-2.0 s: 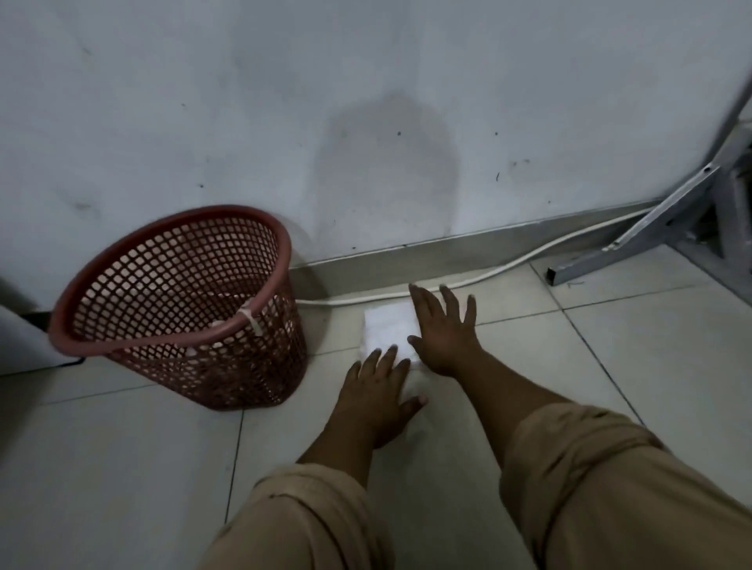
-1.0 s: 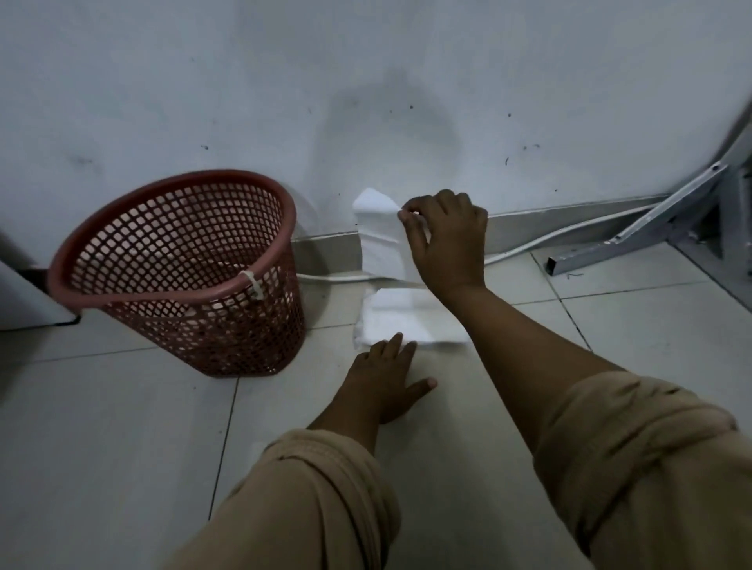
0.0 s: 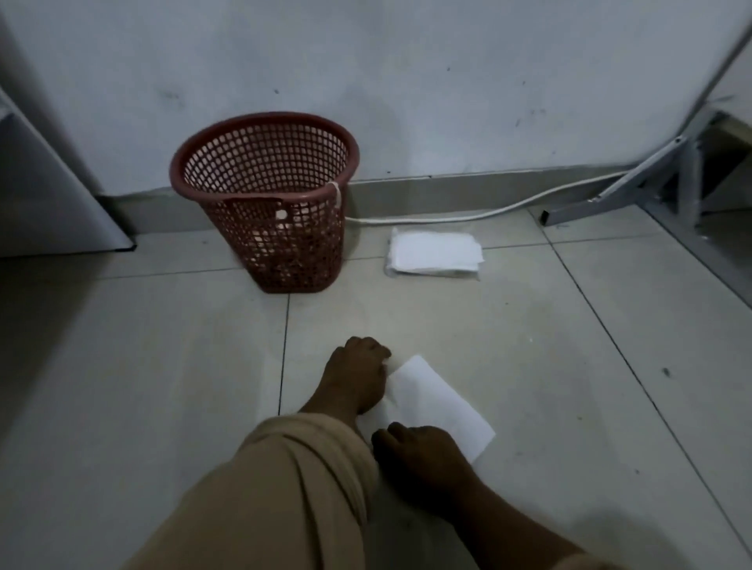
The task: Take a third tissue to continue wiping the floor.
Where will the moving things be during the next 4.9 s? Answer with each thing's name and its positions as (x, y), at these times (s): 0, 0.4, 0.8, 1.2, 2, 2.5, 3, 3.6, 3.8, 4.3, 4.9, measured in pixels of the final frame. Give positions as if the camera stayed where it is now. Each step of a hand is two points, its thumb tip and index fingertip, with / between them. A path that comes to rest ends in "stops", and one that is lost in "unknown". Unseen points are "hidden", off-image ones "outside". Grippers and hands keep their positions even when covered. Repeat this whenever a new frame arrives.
white tissue sheet: (432, 408) (452, 420) (407, 399) (405, 413) (341, 395) (321, 385) (306, 431) (332, 374) (343, 343) (417, 348) (451, 336)
left hand: (384, 361)/(389, 345) (414, 360)/(418, 341) (377, 362)/(372, 341) (373, 360)/(367, 342) (318, 389)/(313, 360) (281, 403)/(274, 370) (288, 383)/(275, 354) (313, 364)/(297, 339) (327, 351)/(311, 329) (397, 346)/(383, 319) (431, 347)/(417, 319)
right hand: (374, 462)/(373, 438) (387, 445)/(423, 397) (363, 426)/(399, 384) (398, 442)/(414, 398) (316, 436)/(323, 388) (302, 420)/(306, 369) (301, 477)/(280, 433) (308, 425)/(305, 390) (332, 378)/(331, 346) (379, 386)/(385, 344) (412, 369)/(426, 328)

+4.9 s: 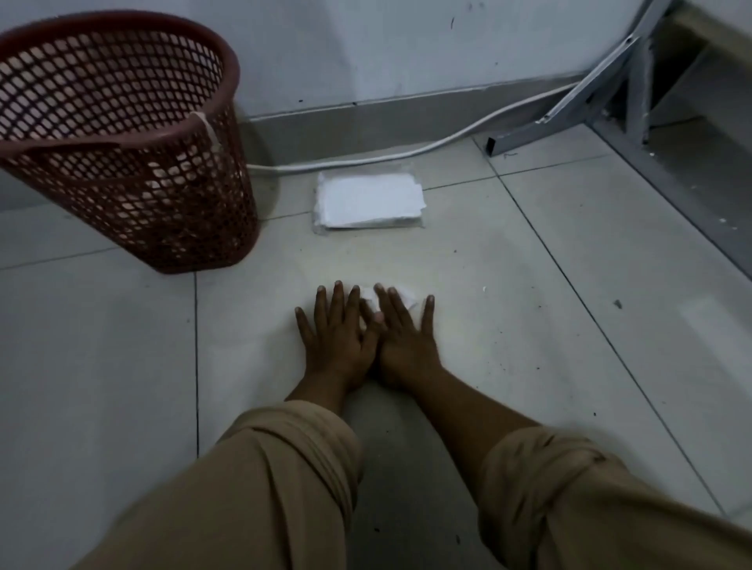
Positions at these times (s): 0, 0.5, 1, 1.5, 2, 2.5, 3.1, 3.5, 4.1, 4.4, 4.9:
white tissue sheet: (395, 300) (434, 306) (488, 282) (517, 307) (514, 351) (457, 390) (426, 432) (424, 442) (431, 386) (410, 325) (381, 357)
left hand: (373, 316)/(355, 284) (395, 317)/(376, 282) (401, 322)/(381, 286) (450, 348)/(429, 306) (461, 377)/(440, 327) (437, 388)/(418, 336) (420, 381)/(401, 330) (408, 375)/(391, 327) (360, 379)/(344, 333) (333, 386)/(319, 339) (354, 367)/(326, 326)
right hand: (355, 343)/(366, 293) (397, 341)/(416, 297) (456, 310)/(480, 280) (480, 331)/(508, 299) (470, 371)/(498, 332) (416, 429)/(449, 383) (363, 468)/(404, 409) (394, 498)/(405, 427) (419, 433)/(423, 370) (378, 373)/(403, 323) (394, 334)/(399, 340)

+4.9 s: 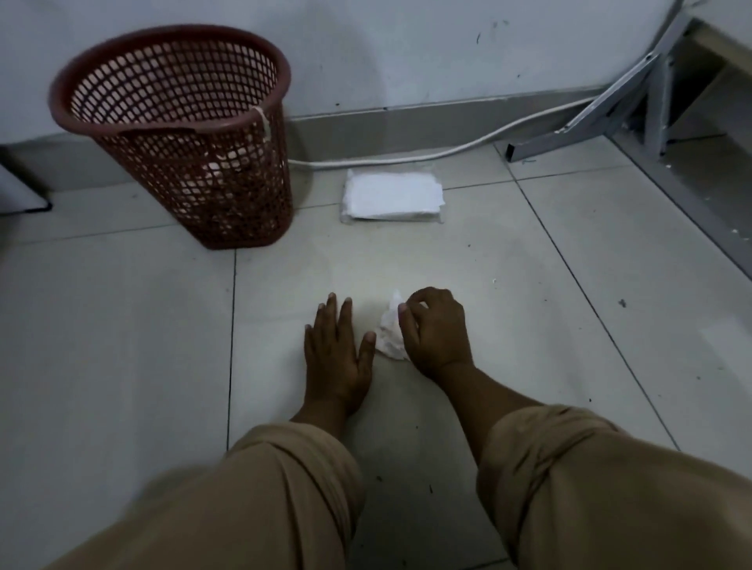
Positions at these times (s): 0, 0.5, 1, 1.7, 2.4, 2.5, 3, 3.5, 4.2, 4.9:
white tissue sheet: (394, 328) (422, 361) (403, 375) (357, 397) (373, 350) (375, 345) (381, 337) (303, 356) (450, 369) hidden
left hand: (369, 333)/(347, 298) (426, 373)/(420, 329) (407, 393)/(398, 347) (369, 407)/(330, 365) (385, 358)/(355, 322) (378, 351)/(358, 316) (326, 346)/(302, 315) (299, 348)/(271, 319) (376, 355)/(356, 315) (307, 323)/(294, 292)
right hand: (407, 307)/(411, 315) (443, 273)/(444, 281) (407, 290)/(411, 296) (374, 294)/(379, 296) (403, 292)/(407, 289) (394, 305)/(396, 294) (361, 373)/(371, 322) (305, 421)/(298, 366) (403, 420)/(448, 369) (298, 384)/(290, 362)

